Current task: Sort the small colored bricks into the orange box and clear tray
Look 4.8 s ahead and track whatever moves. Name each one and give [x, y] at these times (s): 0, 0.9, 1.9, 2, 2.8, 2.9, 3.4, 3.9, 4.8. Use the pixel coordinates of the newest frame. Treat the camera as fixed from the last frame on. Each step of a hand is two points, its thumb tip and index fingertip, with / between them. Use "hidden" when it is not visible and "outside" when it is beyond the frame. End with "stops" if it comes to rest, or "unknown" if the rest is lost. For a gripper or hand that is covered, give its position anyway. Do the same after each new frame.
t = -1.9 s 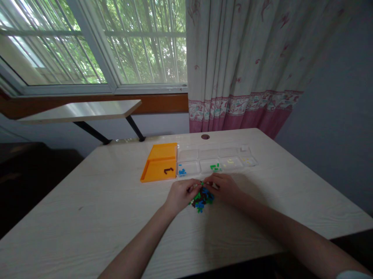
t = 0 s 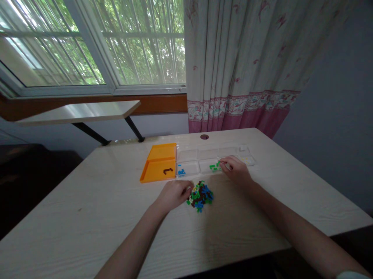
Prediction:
small yellow brick: hidden [201, 184] [217, 165] [217, 165] [246, 156] [247, 157] hidden hidden hidden
left hand: [189, 189]/[193, 191] [197, 187]/[200, 186] [193, 184]/[195, 183] [193, 184]/[195, 184] [190, 184]/[193, 185] [190, 185]/[193, 185] [190, 185]/[193, 186] [192, 187]/[195, 187] [201, 191]/[201, 188]
right hand: [222, 164]/[219, 162] [204, 187]/[202, 185] [219, 169]/[217, 169] [220, 168]/[218, 168] [249, 155]/[248, 155] [251, 156]/[250, 157] [221, 178]/[217, 179] [218, 195]/[213, 197] [204, 187]/[205, 190]

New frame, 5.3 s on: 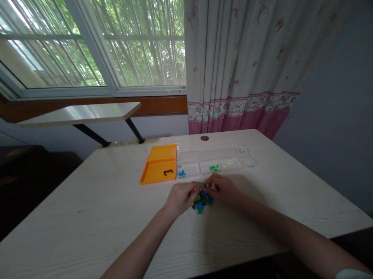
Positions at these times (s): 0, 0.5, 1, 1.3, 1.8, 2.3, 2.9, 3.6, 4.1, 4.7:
small green brick: [203, 187] [204, 184] [218, 167] [218, 167] [218, 164] [218, 164] [218, 164] hidden hidden hidden
small cream brick: hidden hidden hidden hidden hidden hidden hidden [202, 189] [202, 189] [219, 169]
left hand: [200, 190]/[202, 185] [197, 188]/[200, 184] [185, 185]/[186, 187] [181, 188]/[181, 192] [183, 200]/[184, 195] [184, 199]/[186, 196] [192, 189]/[192, 191] [199, 189]/[201, 192] [199, 190]/[200, 193] [189, 188]/[187, 192]
right hand: [205, 189]/[203, 186] [208, 185]/[206, 184] [221, 171]/[219, 169] [220, 170]/[219, 168] [223, 165]/[221, 161] [212, 185]/[209, 186] [209, 189]/[205, 189] [205, 190]/[204, 190] [205, 191]/[204, 190] [221, 171]/[220, 171]

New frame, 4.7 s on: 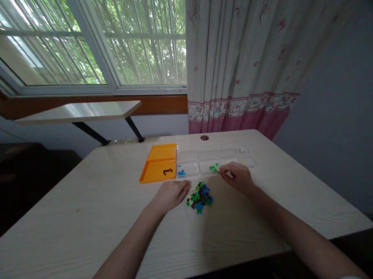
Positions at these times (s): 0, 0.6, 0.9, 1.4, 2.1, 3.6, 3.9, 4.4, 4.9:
small cream brick: [219, 169] [219, 168] [222, 164] [227, 159] hidden hidden hidden hidden hidden
flat green brick: [188, 203] [188, 203] [188, 203] [187, 203] [184, 201] [212, 171] [219, 166] [217, 165] [213, 167]
left hand: [188, 187]/[186, 192] [184, 198]/[186, 195] [182, 202]/[185, 198] [187, 206]/[187, 202] [182, 204]/[180, 201] [188, 196]/[187, 198] [186, 203]/[187, 200] stops
right hand: [221, 171]/[219, 171] [222, 169]/[221, 169] [225, 165]/[224, 165] [230, 161]/[229, 160] [223, 167]/[221, 167] [214, 174]/[212, 171] [221, 168]/[218, 165] [219, 166]/[217, 164] [217, 169]/[214, 167]

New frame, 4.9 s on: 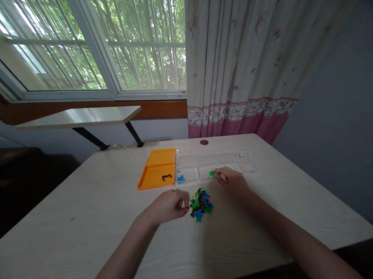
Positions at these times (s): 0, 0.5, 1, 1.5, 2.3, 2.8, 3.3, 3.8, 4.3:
small brown brick: [188, 208] [188, 205] [197, 199] [199, 197] [188, 182] [181, 178] [179, 178] [168, 181] [168, 181]
left hand: [183, 210]/[186, 209] [182, 208]/[186, 206] [194, 201]/[197, 201] [196, 200]/[199, 198] [187, 186]/[186, 183] [179, 179]/[177, 177] [179, 183]/[179, 180] [195, 195]/[198, 190] [195, 194]/[197, 191]
right hand: [217, 174]/[214, 173] [215, 179]/[211, 179] [201, 200]/[200, 203] [201, 198]/[200, 201] [204, 210]/[197, 205] [204, 206]/[200, 207] [206, 197]/[205, 197] [203, 193]/[202, 196] [203, 194]/[201, 194]

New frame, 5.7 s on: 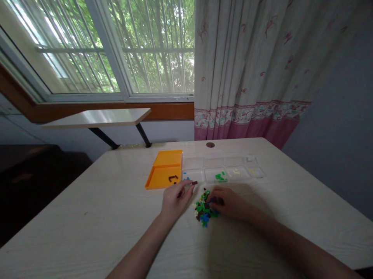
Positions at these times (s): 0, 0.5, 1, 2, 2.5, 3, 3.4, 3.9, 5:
brown brick: [195, 183] [186, 177] [175, 175] stops
small blue brick: hidden hidden hidden [206, 194] [197, 185] [191, 180] [188, 180] [189, 181] hidden
left hand: [192, 187]/[192, 183] [184, 181]/[184, 178] [174, 176]/[171, 177] [203, 199]/[205, 196] [194, 188]/[195, 186] [188, 184]/[188, 182] [187, 182]/[186, 180] [187, 182]/[187, 181] [203, 202]/[206, 199]
right hand: [212, 205]/[208, 204] [211, 204]/[210, 205] [212, 202]/[211, 203] [209, 195]/[209, 199] [213, 199]/[212, 198] [218, 211]/[217, 208] [218, 210]/[217, 207] [216, 202]/[216, 202] [210, 201]/[210, 200]

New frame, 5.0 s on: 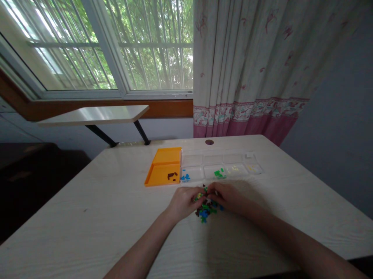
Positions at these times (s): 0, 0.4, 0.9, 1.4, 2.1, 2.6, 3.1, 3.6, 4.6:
dark brown brick: [206, 194] [190, 178] [189, 177] [187, 176] [182, 177] hidden hidden hidden hidden
long blue brick: hidden hidden hidden hidden hidden [207, 198] [207, 199] [191, 177] [192, 178]
left hand: [202, 198]/[205, 194] [189, 183]/[188, 179] [188, 181]/[186, 178] [186, 180]/[185, 177] [183, 178]/[182, 177] [204, 200]/[206, 198] [204, 201]/[206, 198] [189, 181]/[187, 178] [190, 182]/[188, 179]
right hand: [209, 197]/[209, 196] [219, 207]/[221, 200] [221, 210]/[223, 203] [220, 207]/[222, 202] [217, 193]/[218, 197] [211, 198]/[212, 202] [211, 196]/[211, 201] [219, 197]/[217, 196] [220, 203]/[213, 204]

